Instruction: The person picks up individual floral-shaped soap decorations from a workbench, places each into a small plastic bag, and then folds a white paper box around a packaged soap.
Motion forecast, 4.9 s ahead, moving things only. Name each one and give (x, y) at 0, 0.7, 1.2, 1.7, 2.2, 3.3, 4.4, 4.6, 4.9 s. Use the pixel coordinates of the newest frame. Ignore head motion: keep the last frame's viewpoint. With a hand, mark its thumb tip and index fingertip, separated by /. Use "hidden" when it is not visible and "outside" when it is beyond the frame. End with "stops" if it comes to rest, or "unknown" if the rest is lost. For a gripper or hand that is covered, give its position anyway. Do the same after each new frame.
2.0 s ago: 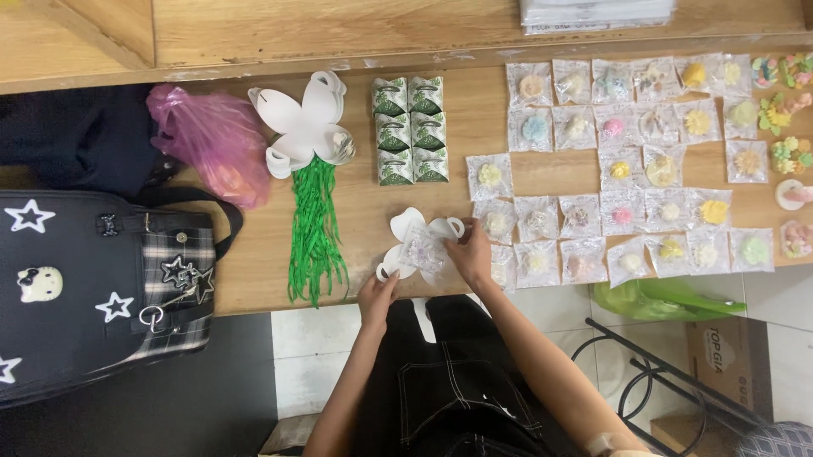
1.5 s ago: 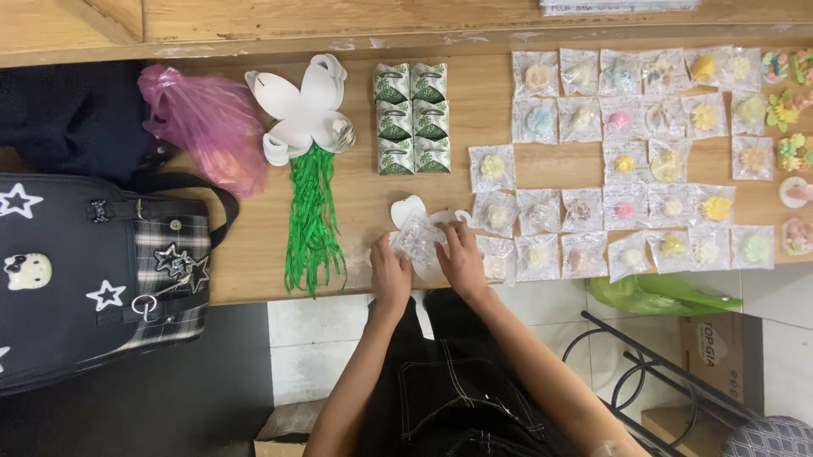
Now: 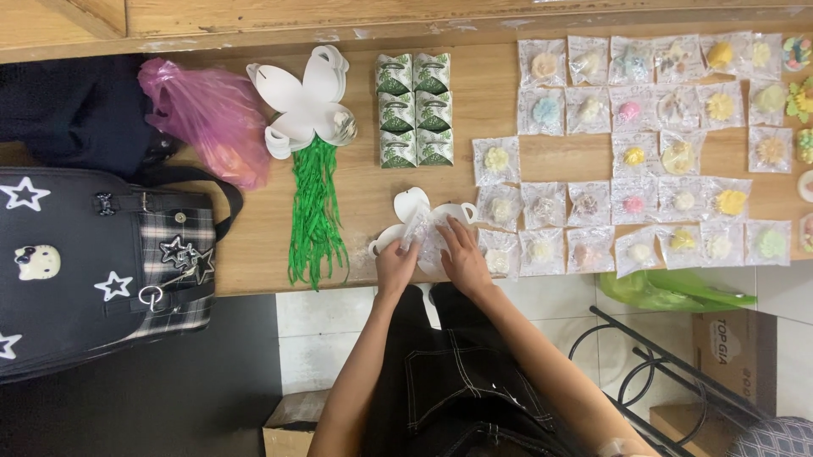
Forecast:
bagged pale purple flower soap: (423, 235) (428, 236) (444, 247) (470, 269) (477, 269) (412, 280) (471, 284) stops
left hand: (417, 240)/(413, 246) (423, 240)/(408, 236) (438, 252)/(434, 238) (463, 269)/(467, 252) (466, 276)/(469, 219) (390, 266)/(383, 249) (464, 257)/(466, 257) (469, 257)/(471, 258) (476, 261)/(475, 262)
right hand: (445, 254)/(439, 226) (442, 241)/(442, 213) (458, 241)/(455, 216) (487, 239)/(476, 245) (494, 250)/(490, 240) (431, 253)/(429, 238) (503, 283)/(497, 287) (511, 286)/(501, 282) (494, 285)/(486, 288)

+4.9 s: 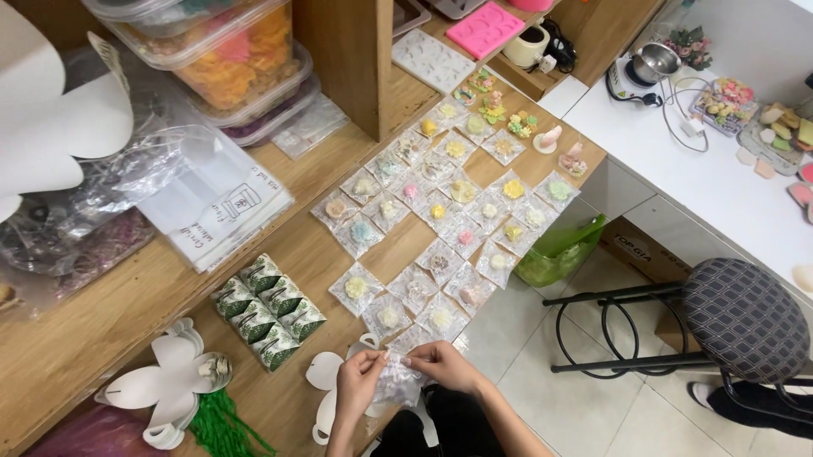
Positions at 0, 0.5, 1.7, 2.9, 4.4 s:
bagged pale purple flower soap: (398, 380) (393, 354) (378, 355) (348, 378) (350, 369)
left hand: (386, 357)/(388, 357) (369, 360)/(382, 358) (364, 361)/(371, 375) (369, 396)/(370, 399) (327, 389)/(327, 397)
right hand: (407, 363)/(407, 369) (413, 334)/(404, 341) (396, 339)/(389, 344) (348, 363)/(341, 360) (361, 348)/(366, 326)

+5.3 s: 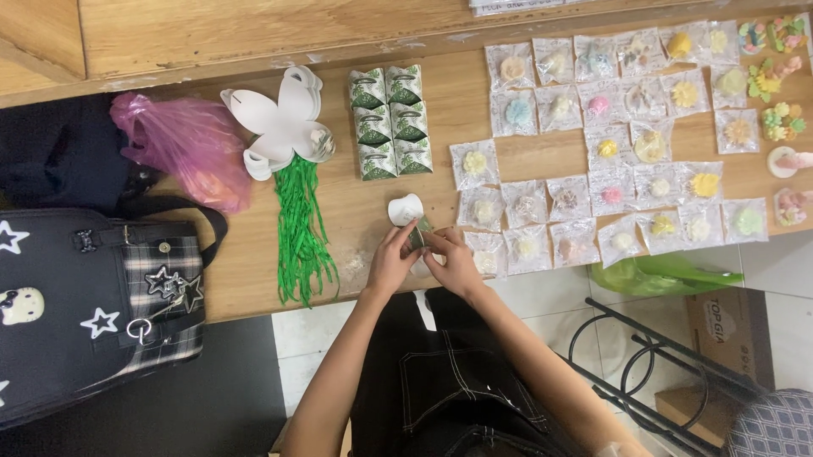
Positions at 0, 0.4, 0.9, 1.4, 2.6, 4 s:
left hand: (421, 253)/(418, 219) (424, 254)/(414, 229) (415, 250)/(413, 246) (396, 260)/(371, 233) (418, 251)/(419, 235) (370, 240)/(377, 234)
right hand: (426, 252)/(423, 231) (429, 250)/(424, 238) (434, 250)/(427, 235) (434, 247)/(426, 233) (431, 241)/(435, 236) (414, 237)/(414, 227)

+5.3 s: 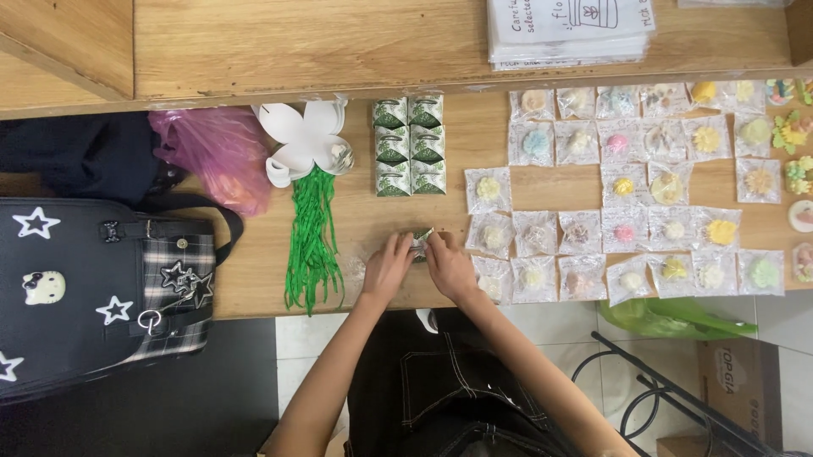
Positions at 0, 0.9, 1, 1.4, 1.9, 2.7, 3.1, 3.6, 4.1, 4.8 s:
white and green petal-fold paper box: (419, 245) (430, 232) (445, 212) (493, 119) (483, 122) (468, 126) stops
white and green petal-fold paper box: (306, 138) (306, 138) (306, 138) (306, 138) (306, 138) (306, 138) (307, 137) (291, 141) (383, 264) (395, 261)
left hand: (412, 253)/(405, 233) (416, 234)/(429, 229) (429, 214)/(448, 206) (514, 103)/(532, 85) (513, 93)/(521, 76) (308, 180)/(286, 159) (291, 168)/(281, 160) (280, 162)/(269, 147) (362, 310)/(361, 287) (358, 301)/(361, 273)
right hand: (427, 247)/(431, 242) (445, 237)/(452, 242) (462, 227)/(461, 233) (521, 248)/(512, 253) (527, 235)/(521, 240) (478, 231)/(475, 232) (423, 260)/(422, 258) (423, 261)/(421, 257) (421, 273)/(422, 259) (450, 314)/(447, 310)

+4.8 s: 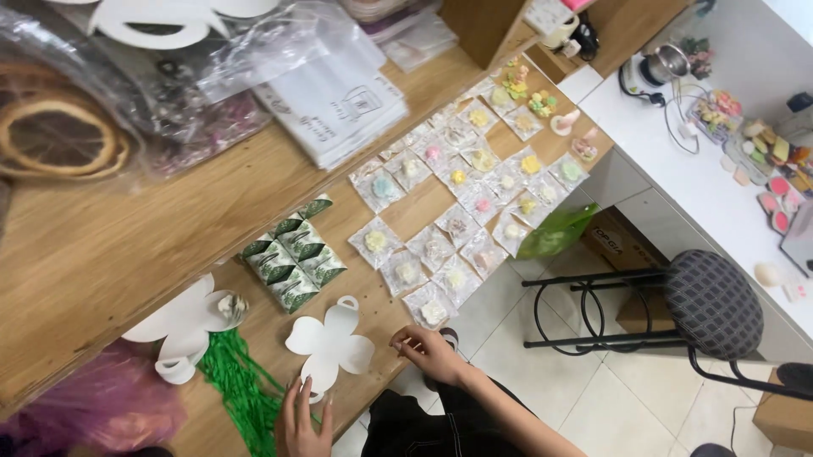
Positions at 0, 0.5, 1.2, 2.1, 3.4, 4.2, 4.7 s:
white and green petal-fold paper box: (329, 347) (333, 374) stops
bagged peach flower soap: (523, 123) (523, 123) (523, 123) (523, 123) (516, 138) (578, 196) (533, 360)
left hand: (325, 405)/(308, 380) (416, 336)/(414, 319) (582, 292)/(573, 274) (548, 199)/(531, 185) (510, 138)/(491, 145) (560, 211)/(548, 205) (531, 366)/(510, 357)
right hand: (398, 346)/(394, 345) (499, 310)/(492, 287) (654, 242)/(640, 242) (617, 138)/(608, 140) (637, 108)/(627, 113) (600, 170)/(587, 176) (541, 339)/(539, 338)

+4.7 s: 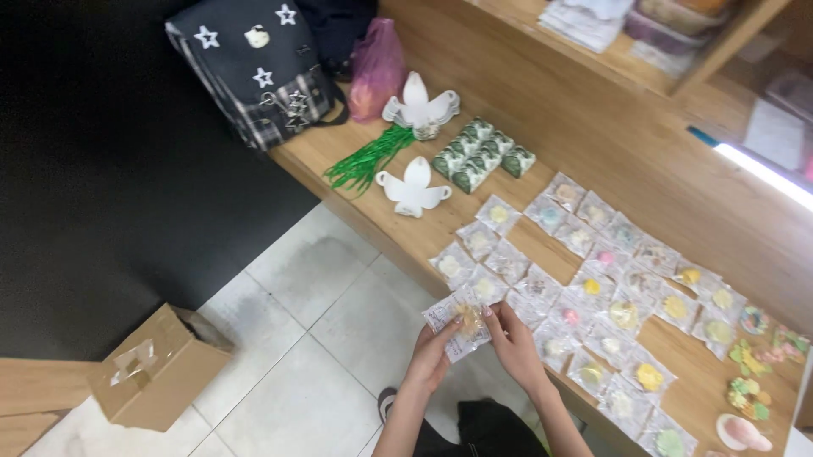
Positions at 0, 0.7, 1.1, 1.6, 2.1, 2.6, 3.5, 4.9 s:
white and green petal-fold paper box: (413, 190) (413, 190) (413, 190) (401, 196) (405, 188) (405, 183) (419, 168) (419, 179)
bagged peach flower soap: (462, 321) (368, 245) (404, 193) (407, 199) (405, 195) (409, 197) hidden hidden
left hand: (456, 321)/(458, 309) (366, 243)/(368, 239) (370, 225)/(364, 221) (381, 210)/(377, 201) (383, 201)/(382, 194) (393, 190)/(387, 189) (413, 198)/(426, 169) (413, 200)/(414, 199)
right hand: (486, 312)/(485, 319) (375, 252)/(381, 232) (408, 200)/(422, 185) (411, 203)/(417, 191) (390, 210)/(400, 189) (429, 206)/(456, 208) (418, 207)/(432, 194) (426, 208)/(431, 193)

